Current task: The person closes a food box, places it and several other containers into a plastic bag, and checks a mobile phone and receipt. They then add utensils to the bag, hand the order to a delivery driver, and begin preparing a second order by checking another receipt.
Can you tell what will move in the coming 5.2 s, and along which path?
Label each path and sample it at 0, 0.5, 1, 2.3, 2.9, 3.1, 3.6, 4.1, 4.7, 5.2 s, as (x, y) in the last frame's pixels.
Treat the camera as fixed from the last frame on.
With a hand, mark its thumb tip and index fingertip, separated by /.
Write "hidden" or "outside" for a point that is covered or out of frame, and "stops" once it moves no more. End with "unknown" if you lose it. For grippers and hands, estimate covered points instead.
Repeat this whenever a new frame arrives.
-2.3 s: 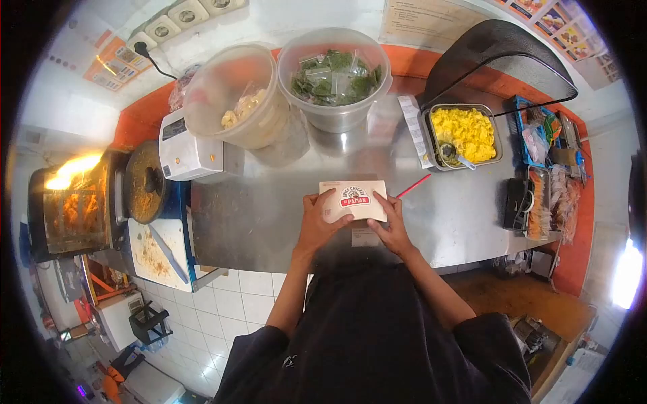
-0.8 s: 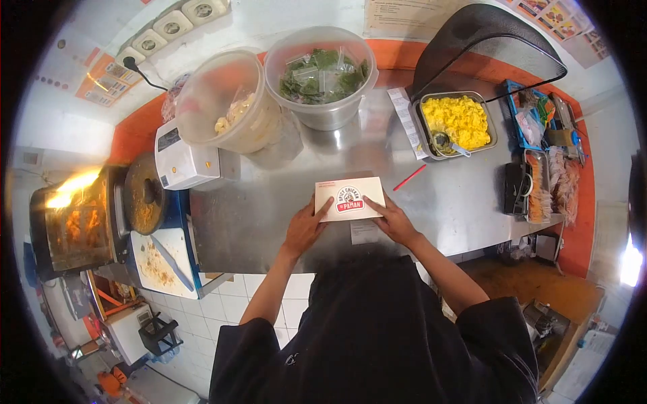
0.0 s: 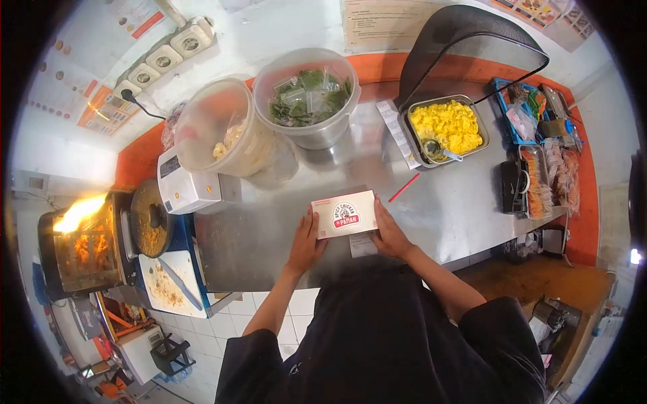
white food box with red logo: (345, 214) (344, 214) (348, 213) (364, 213) (363, 210) (361, 210) (358, 211) (358, 210) (468, 279) (527, 351)
small white paper receipt: (363, 244) (363, 244) (363, 244) (363, 244) (363, 244) (363, 244) (370, 240) (378, 235) (466, 302) (501, 348)
left hand: (327, 237)/(315, 211) (333, 214)/(310, 195) (346, 235)/(329, 198) (359, 234)/(358, 214) (364, 232)/(358, 212) (368, 230)/(357, 213) (362, 233)/(354, 215) (362, 233)/(355, 212) (460, 299)/(468, 276) (518, 357)/(530, 352)
right hand: (371, 232)/(376, 200) (361, 213)/(375, 193) (363, 215)/(377, 195) (526, 198)/(520, 204) (512, 219)/(513, 221) (454, 221)/(449, 222) (364, 230)/(367, 236) (386, 227)/(392, 226) (474, 307)/(473, 303) (503, 351)/(500, 352)

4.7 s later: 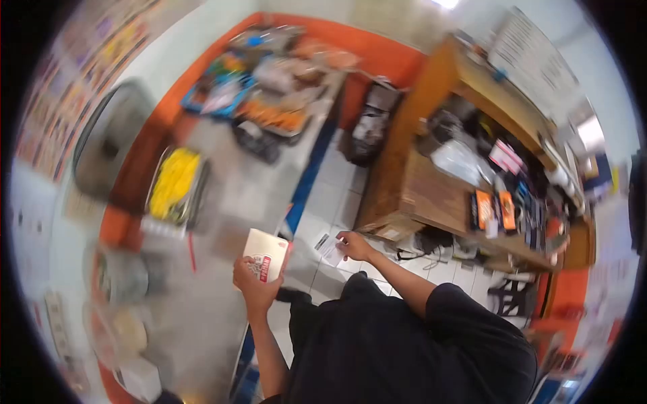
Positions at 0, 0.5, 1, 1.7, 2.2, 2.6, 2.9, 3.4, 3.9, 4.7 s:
white food box with red logo: (263, 258) (460, 183) (451, 188) stops
small white paper receipt: (331, 248) (442, 210) (447, 210) stops
large clear plastic bag: hidden hidden hidden (488, 163) (537, 225) (531, 235) (518, 241) (511, 215) (509, 215) (471, 225)
left hand: (280, 275)/(253, 259) (458, 198)/(462, 180) (462, 165)/(463, 157) (487, 147)/(487, 144) (549, 202)/(545, 199) (523, 222)/(513, 221) (519, 236)/(514, 226) (477, 211)/(482, 197) (532, 206)/(530, 183) (456, 235)/(450, 211)
right hand: (338, 245)/(337, 242) (447, 208)/(448, 211) (479, 251)/(477, 252) (498, 266)/(495, 266) (532, 241)/(520, 222) (544, 244)/(539, 238) (520, 241)/(516, 240) (530, 221)/(533, 228) (489, 216)/(485, 205) (502, 213)/(520, 197)

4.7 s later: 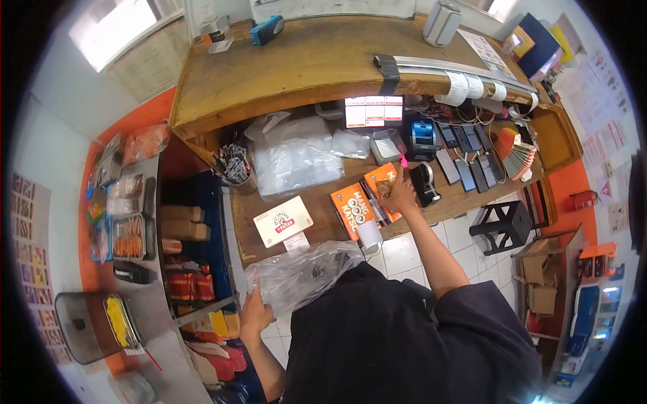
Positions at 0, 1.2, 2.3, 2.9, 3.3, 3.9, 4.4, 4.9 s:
large clear plastic bag: (301, 275) (309, 258) (367, 233) (423, 208) (400, 203) (393, 196) (397, 200) (396, 211)
orange food box with sauce packet on top: (385, 186) (328, 161) (328, 161) (328, 161) (328, 161) (328, 161) (325, 159) (373, 155)
orange food box with receipt attached: hidden (382, 194) (415, 178) (418, 174) (401, 198) (386, 179) (383, 179) hidden
left hand: (266, 309)/(256, 278) (283, 286)/(275, 244) (353, 228)/(358, 185) (384, 193)/(399, 159) (384, 198)/(393, 165) (372, 197)/(371, 164) (375, 204)/(373, 179) (377, 197)/(370, 189)
right hand: (380, 203)/(404, 164) (385, 202)/(389, 176) (410, 188)/(429, 150) (419, 200)/(438, 154) (397, 210)/(402, 176) (395, 188)/(378, 163) (336, 171)/(322, 131) (392, 165)/(393, 116)

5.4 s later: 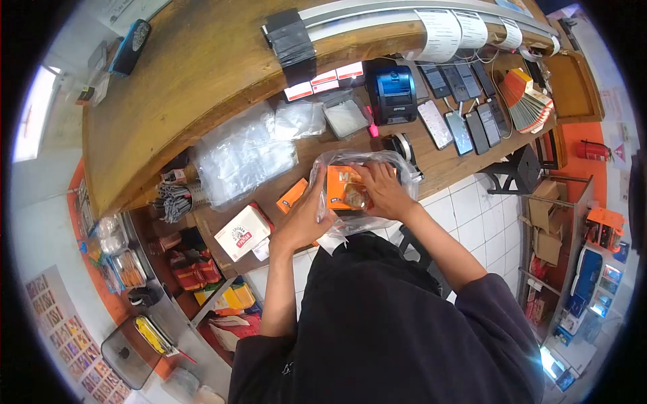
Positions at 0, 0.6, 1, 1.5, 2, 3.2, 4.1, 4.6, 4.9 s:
large clear plastic bag: (364, 189) (363, 194) (360, 190) (365, 189) (365, 189) (365, 189) (365, 189) (365, 189) (342, 181)
thin clear plastic glove: hidden hidden hidden (305, 117) (307, 145) (392, 232) (401, 241) (393, 203) (396, 199)
thin clear plastic glove: hidden hidden hidden hidden hidden (297, 111) (288, 108) (324, 151) (393, 179)
left hand: (329, 217)/(319, 165) (314, 186)/(315, 171) (271, 146)/(270, 137) (294, 125)/(295, 123) (311, 172)/(313, 169) (285, 123)/(286, 117) (276, 117)/(274, 112) (322, 198)/(328, 194) (361, 191)/(366, 157)
right hand: (370, 210)/(358, 164) (428, 216)/(428, 214) (417, 220)/(413, 205) (439, 241)/(442, 229) (346, 189)/(349, 172) (411, 240)/(406, 230) (414, 247)/(411, 241) (399, 231)/(396, 214) (417, 209)/(410, 192)

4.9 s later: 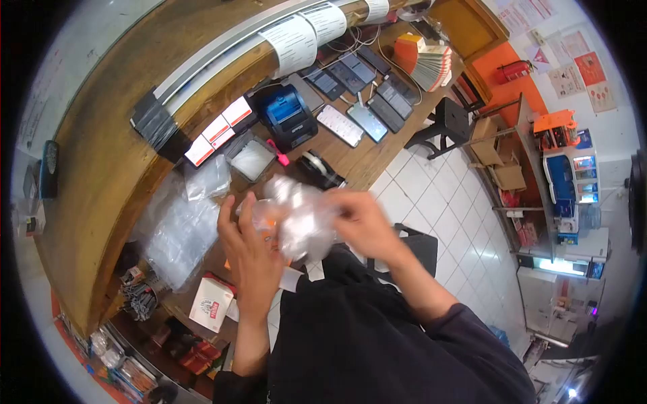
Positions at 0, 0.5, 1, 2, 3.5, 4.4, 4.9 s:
large clear plastic bag: (268, 222) (275, 224) (291, 217) (292, 215) (286, 210) (285, 214) (265, 213)
left hand: (270, 231)/(257, 200) (257, 238)/(247, 221) (287, 215)/(272, 204) (313, 223)/(290, 209) (315, 197)/(297, 169) (304, 183)/(285, 171) (276, 219)/(266, 211)
right hand: (332, 223)/(318, 211) (292, 229)/(289, 223) (399, 123)/(399, 115) (389, 103)/(392, 92) (350, 63)/(348, 53) (349, 89)/(345, 86) (303, 178)/(290, 172)

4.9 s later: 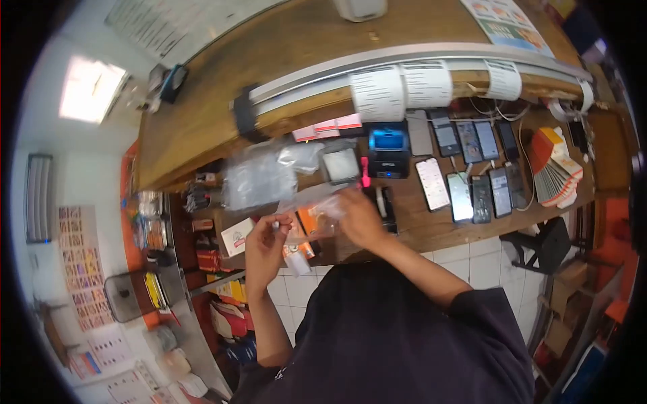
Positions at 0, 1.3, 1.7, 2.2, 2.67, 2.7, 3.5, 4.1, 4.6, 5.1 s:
thin white zip tie: hidden hidden hidden hidden hidden hidden (332, 161) (328, 206) (323, 226) hidden
left hand: (286, 228)/(285, 218) (312, 222)/(313, 201) (326, 219)/(328, 197) (323, 212)/(323, 203) (328, 216)/(327, 210) (328, 216)/(327, 210) (315, 225)/(315, 215) (312, 220)/(314, 212) (311, 225)/(312, 218) (307, 225)/(303, 215)
right hand: (340, 212)/(336, 201) (318, 224)/(322, 206) (301, 227)/(307, 209) (344, 168)/(347, 164) (342, 164)/(343, 162) (341, 164)/(343, 162) (334, 167)/(340, 166) (328, 212)/(329, 209) (321, 227)/(322, 218) (318, 227)/(323, 223)

